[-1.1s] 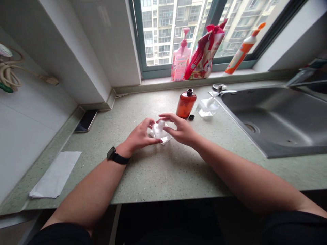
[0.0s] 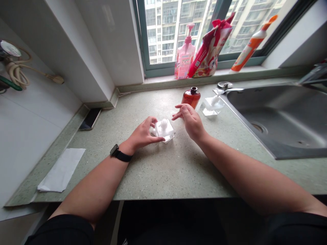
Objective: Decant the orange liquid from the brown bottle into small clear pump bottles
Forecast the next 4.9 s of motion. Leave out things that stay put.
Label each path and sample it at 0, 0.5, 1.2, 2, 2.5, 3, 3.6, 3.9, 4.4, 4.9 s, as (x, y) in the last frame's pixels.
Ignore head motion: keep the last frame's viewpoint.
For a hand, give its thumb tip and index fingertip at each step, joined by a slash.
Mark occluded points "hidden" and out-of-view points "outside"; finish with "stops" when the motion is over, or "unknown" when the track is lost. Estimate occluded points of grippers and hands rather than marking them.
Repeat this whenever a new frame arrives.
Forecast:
clear square plastic bottle: (165, 130) (165, 130) (164, 130) (163, 128) (163, 128) (173, 118) (227, 113) (223, 116) stops
small folded white tissue: (166, 138) (166, 138) (166, 138) (166, 138) (166, 138) (166, 138) (166, 134) (167, 134) (167, 130) (173, 131)
white pump head with tube: (164, 125) (164, 124) (164, 125) (168, 122) (170, 120) (184, 105) (235, 103) (232, 106) (232, 109) (232, 109)
left hand: (165, 141)/(157, 125) (165, 141)/(157, 125) (165, 141)/(158, 126) (168, 137)/(158, 121) (173, 137)/(160, 121) (163, 130)/(155, 110) (162, 130)/(164, 127) (167, 135)/(168, 130) (170, 138)/(171, 139) (177, 135)/(178, 137)
right hand: (181, 106)/(175, 109) (184, 106)/(175, 108) (167, 126)/(167, 109) (165, 128)/(167, 108) (165, 126)/(171, 110) (180, 108)/(190, 88) (225, 108)/(232, 93) (221, 110)/(226, 99) (222, 112)/(229, 100) (253, 88)/(263, 79)

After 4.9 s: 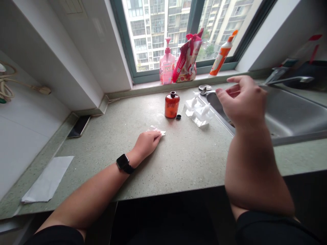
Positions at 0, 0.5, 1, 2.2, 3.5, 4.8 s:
small folded white tissue: (159, 132) (154, 140) (133, 140) (146, 118) (161, 110) (168, 136)
left hand: (161, 136)/(163, 138) (154, 149)/(158, 150) (128, 139)/(131, 134) (149, 122)/(147, 124) (161, 114)/(159, 114) (165, 135)/(163, 136)
right hand: (216, 91)/(224, 83) (169, 120)/(167, 118) (167, 122)/(166, 120) (166, 124)/(166, 125) (175, 117)/(172, 118) (169, 119)/(167, 122)

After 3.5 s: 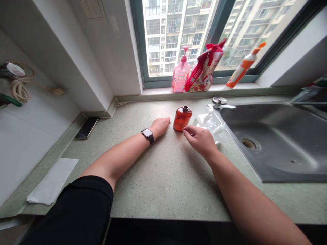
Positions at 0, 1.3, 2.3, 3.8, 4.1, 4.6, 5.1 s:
small folded white tissue: (170, 122) (177, 159) (155, 157) (156, 156) (151, 144) (142, 147) (134, 151)
left hand: (169, 125)/(167, 124) (172, 150)/(169, 150) (157, 137)/(155, 140) (163, 150)/(164, 147) (151, 139)/(155, 137) unknown
right hand: (184, 132)/(182, 132) (177, 134)/(176, 136) (162, 145)/(166, 144) (166, 143)/(165, 143) (166, 141)/(168, 141) (171, 138)/(171, 139) (174, 137)/(174, 137)

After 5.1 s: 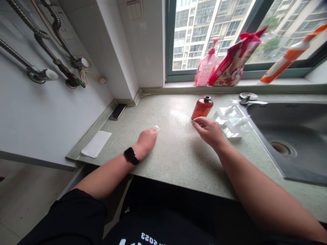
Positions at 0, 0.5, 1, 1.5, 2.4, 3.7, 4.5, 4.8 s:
small folded white tissue: (157, 128) (157, 111) (175, 106) (185, 130) (109, 124) stops
brown bottle: (202, 109) (202, 109) (202, 109) (202, 109) (202, 109) (201, 109) (173, 122) (173, 122)
left hand: (154, 135)/(159, 137) (160, 115)/(161, 116) (173, 114)/(175, 116) (179, 133)/(186, 137) (108, 128)/(112, 129) (167, 123)/(160, 129) (175, 134)/(173, 116) (175, 133)/(172, 117)
right hand: (193, 123)/(192, 124) (199, 120)/(198, 122) (200, 120)/(199, 121) (202, 119)/(201, 121) (198, 121)/(198, 123) (196, 114)/(215, 102) (189, 123)/(189, 113) (204, 124)/(201, 118)

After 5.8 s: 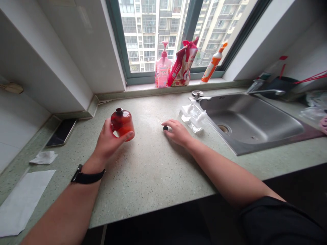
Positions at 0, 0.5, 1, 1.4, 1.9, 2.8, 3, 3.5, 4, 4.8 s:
clear square plastic bottle: (197, 124) (197, 124) (197, 124) (196, 124) (164, 141) (149, 146) (148, 142) stops
white pump head with tube: (203, 116) (203, 116) (203, 115) (203, 115) (172, 131) (154, 140) (150, 135) (150, 138) (151, 136) (153, 136)
brown bottle: (123, 125) (112, 125) stops
left hand: (132, 133)/(119, 121) (121, 133)/(107, 118) (116, 125)/(96, 114) (117, 129)/(116, 129) (161, 159)/(152, 139) (158, 155)/(148, 139) (155, 151)/(145, 136) (157, 153)/(147, 137) (154, 149)/(144, 135) (155, 150)/(147, 135)
right hand: (165, 131)/(161, 128) (191, 108)/(188, 100) (195, 112)/(207, 109) (197, 118)/(203, 121) (165, 134)/(175, 133) (152, 145)/(150, 139) (166, 125)/(165, 114) (154, 141)/(158, 118) (153, 147)/(152, 136) (148, 145)/(150, 135)

